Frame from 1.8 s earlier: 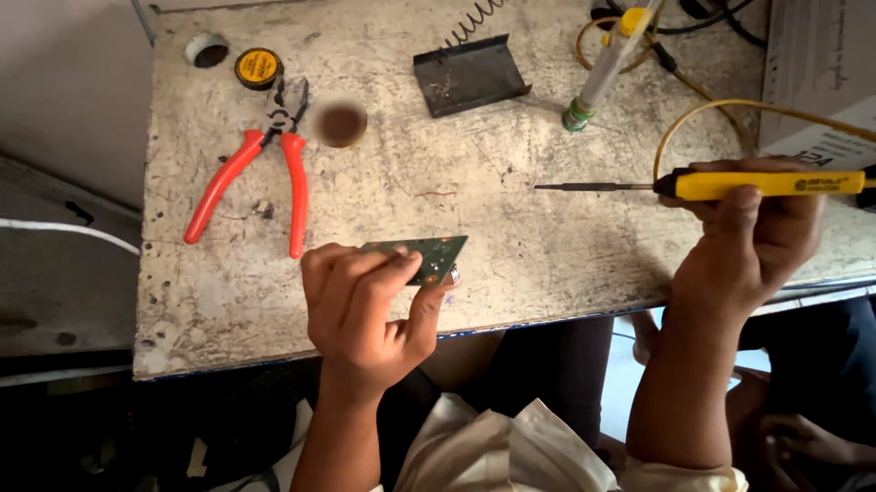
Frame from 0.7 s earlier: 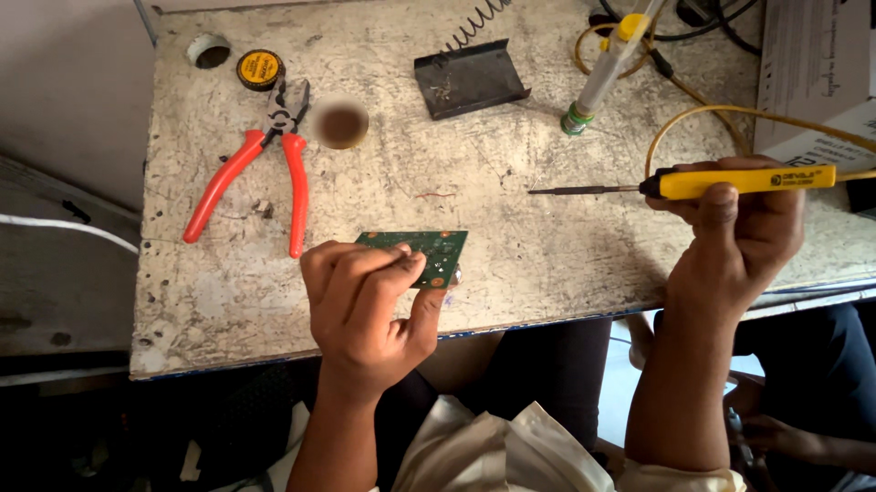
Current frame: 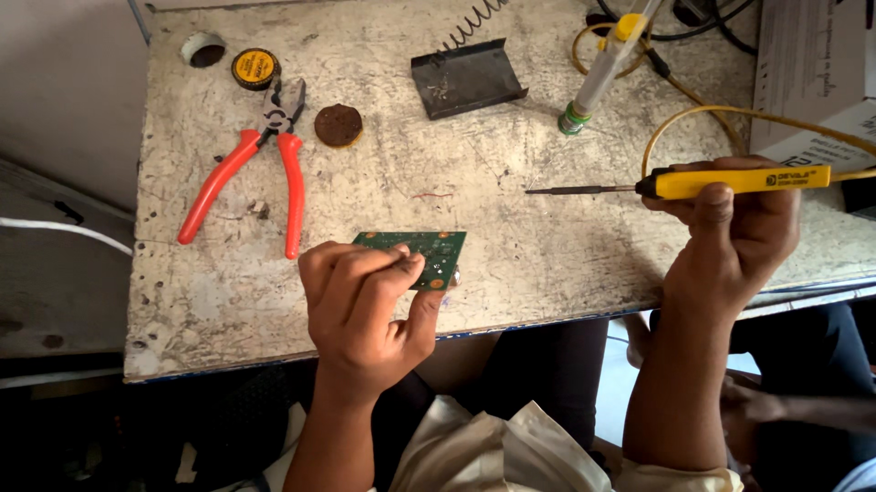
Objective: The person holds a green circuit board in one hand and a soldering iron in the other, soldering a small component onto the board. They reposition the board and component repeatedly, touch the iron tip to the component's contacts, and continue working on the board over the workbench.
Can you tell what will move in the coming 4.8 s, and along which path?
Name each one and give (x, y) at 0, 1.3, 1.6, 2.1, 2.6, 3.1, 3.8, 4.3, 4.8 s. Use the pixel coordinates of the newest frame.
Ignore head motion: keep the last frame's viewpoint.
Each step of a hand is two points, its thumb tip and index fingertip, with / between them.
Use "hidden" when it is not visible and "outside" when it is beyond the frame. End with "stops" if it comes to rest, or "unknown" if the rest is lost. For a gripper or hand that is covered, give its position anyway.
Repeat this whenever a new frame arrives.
yellow soldering iron: (679, 184) (680, 178) (681, 176) (681, 175) (681, 176) (683, 176) (683, 175) (682, 174) (702, 176)
left hand: (439, 275)/(419, 266) (443, 275)/(424, 262) (444, 274)/(425, 264) (441, 272)/(425, 263) (443, 273)/(427, 264) (445, 273)/(427, 262) (444, 272)/(429, 267) (442, 272)/(427, 267) (444, 272)/(428, 297)
right hand: (723, 180)/(722, 173) (726, 171)/(722, 169) (728, 169)/(721, 168) (726, 169)/(722, 167) (728, 168)/(721, 167) (732, 172)/(724, 170) (729, 170)/(724, 166) (728, 169)/(723, 165) (747, 184)/(757, 171)

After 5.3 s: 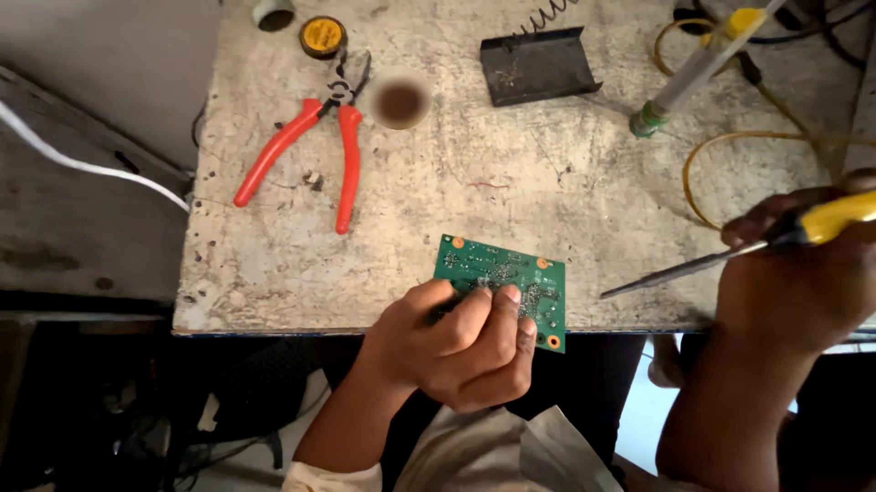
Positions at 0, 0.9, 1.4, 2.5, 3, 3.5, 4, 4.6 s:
yellow soldering iron: (780, 235) (738, 248) (731, 251) (746, 251) (748, 251) (748, 258) (756, 268) (753, 265)
left hand: (515, 317)/(517, 337) (515, 309)/(517, 330) (515, 309)/(514, 330) (516, 308)/(513, 329) (514, 306)/(508, 328) (509, 297)/(500, 331) (502, 290)/(501, 336) (496, 287)/(502, 340)
right hand: (830, 219)/(821, 206) (830, 243)/(792, 225) (822, 247)/(787, 229) (838, 251)/(802, 231) (844, 255)/(813, 229) (847, 262)/(820, 234) (848, 275)/(831, 243) (845, 272)/(826, 243)

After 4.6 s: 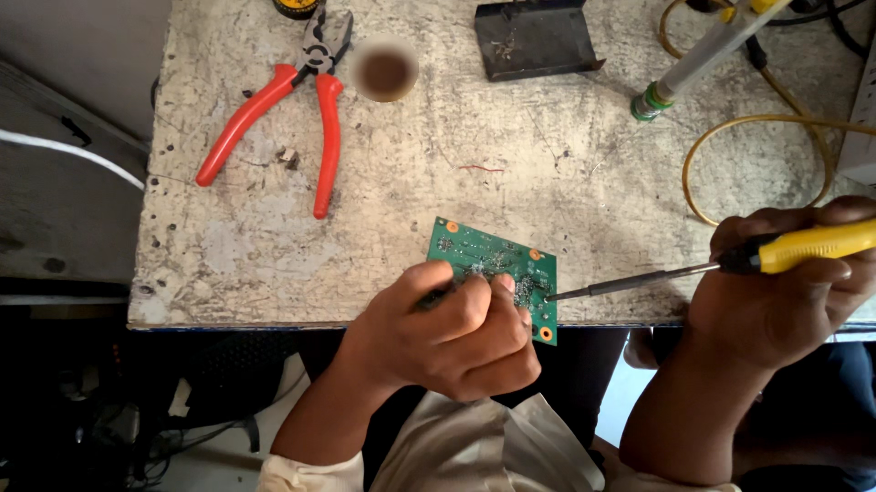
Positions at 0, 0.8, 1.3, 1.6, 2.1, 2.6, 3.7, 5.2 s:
green circuit board: (491, 279) (492, 284) (489, 287) (488, 288) (488, 290) (485, 291) (494, 298) (499, 320)
yellow soldering iron: (743, 260) (744, 264) (736, 265) (738, 266) (736, 264) (733, 263) (717, 253) (696, 248)
left hand: (495, 281)/(501, 335) (495, 283)/(503, 336) (504, 302)/(493, 340) (501, 301)/(492, 341) (496, 307)/(493, 341) (491, 302)/(492, 342) (493, 308)/(494, 359) (492, 336)/(490, 373)
right hand: (832, 269)/(814, 240) (830, 271)/(807, 242) (834, 272)/(806, 244) (827, 277)/(812, 242) (824, 274)/(802, 243) (817, 269)/(791, 241) (805, 247)/(772, 232) (751, 231)/(733, 226)

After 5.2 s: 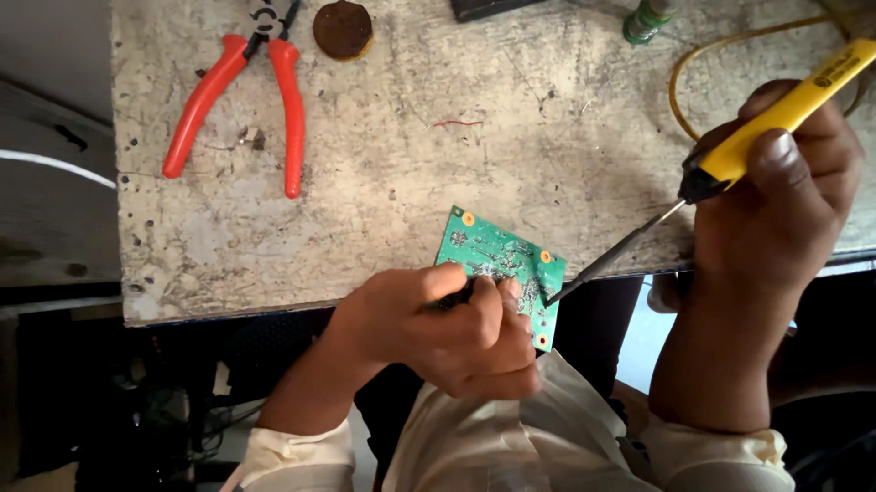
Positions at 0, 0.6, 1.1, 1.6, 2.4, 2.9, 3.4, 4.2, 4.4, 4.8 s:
green circuit board: (498, 276) (502, 279) (502, 279) (501, 280) (499, 279) (497, 274) (494, 273) (490, 271) (492, 253) (478, 252)
yellow soldering iron: (709, 175) (719, 176) (711, 177) (709, 177) (696, 167) (681, 160) (685, 164) (741, 147) (753, 159) (756, 136)
left hand: (493, 293)/(494, 330) (494, 273)/(496, 334) (501, 279)/(502, 334) (497, 282)/(496, 335) (491, 288)/(499, 327) (498, 269)/(491, 332) (499, 273)/(491, 331) (535, 301)/(497, 261) (527, 287)/(494, 221) (542, 322)/(461, 179)
right hand: (770, 148)/(750, 145) (789, 142)/(760, 136) (774, 146)/(746, 139) (764, 145)/(745, 136) (745, 134)/(730, 125) (733, 121)/(715, 114) (746, 117)/(724, 118) (836, 150)/(813, 133) (839, 183)/(831, 148) (836, 167)/(805, 152)

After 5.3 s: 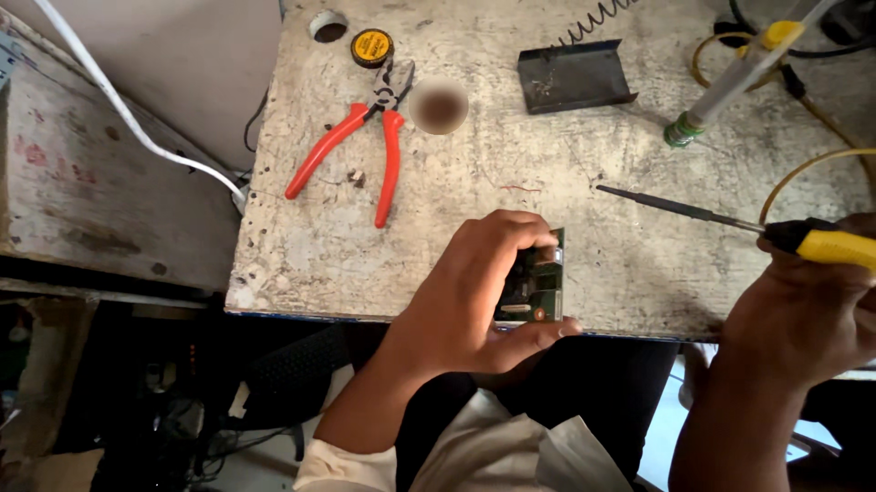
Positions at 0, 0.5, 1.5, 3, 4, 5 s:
green circuit board: (528, 280) (523, 269) (521, 265) (486, 252) (490, 260) (498, 251)
yellow soldering iron: (791, 235) (816, 236) (848, 254) (707, 301) (710, 297) (715, 297)
left hand: (577, 335)/(546, 245) (540, 300)/(531, 239) (525, 297)/(521, 237) (429, 271)/(488, 227) (431, 285)/(496, 249) (476, 273)/(498, 246)
right hand: (859, 273)/(823, 251) outside/(838, 262) outside (746, 341)/(806, 308) (761, 304)/(803, 302) (768, 304)/(804, 307)

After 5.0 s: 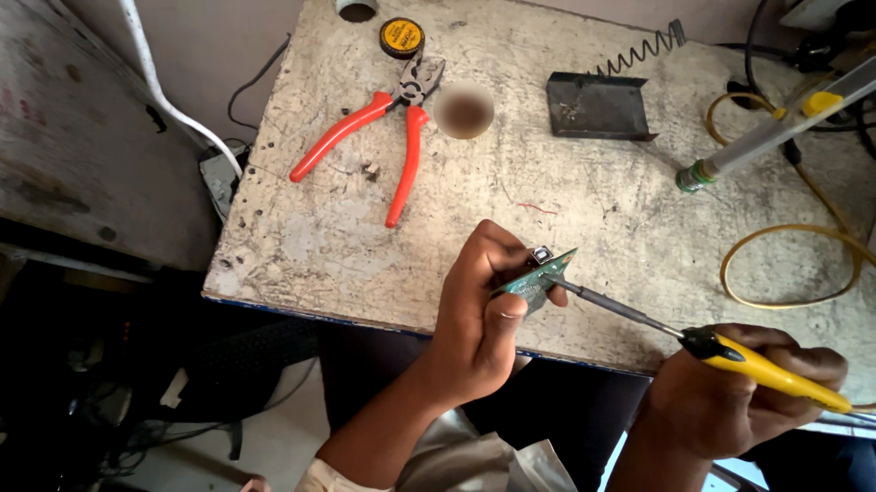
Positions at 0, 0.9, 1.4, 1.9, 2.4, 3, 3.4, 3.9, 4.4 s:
green circuit board: (532, 282) (536, 282) (534, 284) (537, 284) (539, 284) (549, 294) stops
left hand: (516, 302)/(527, 274) (518, 299)/(531, 266) (513, 290)/(531, 270) (517, 293)/(531, 272) (518, 302)/(531, 277) (529, 327)/(539, 287) (534, 318)/(537, 290) (541, 305)/(537, 292) (537, 305)/(538, 291)
right hand: (748, 356)/(776, 362) (752, 362)/(781, 358) (751, 364)/(784, 354) (757, 365)/(791, 356) (753, 363)/(785, 356) (767, 362)/(810, 344) (768, 359)/(802, 346) stops

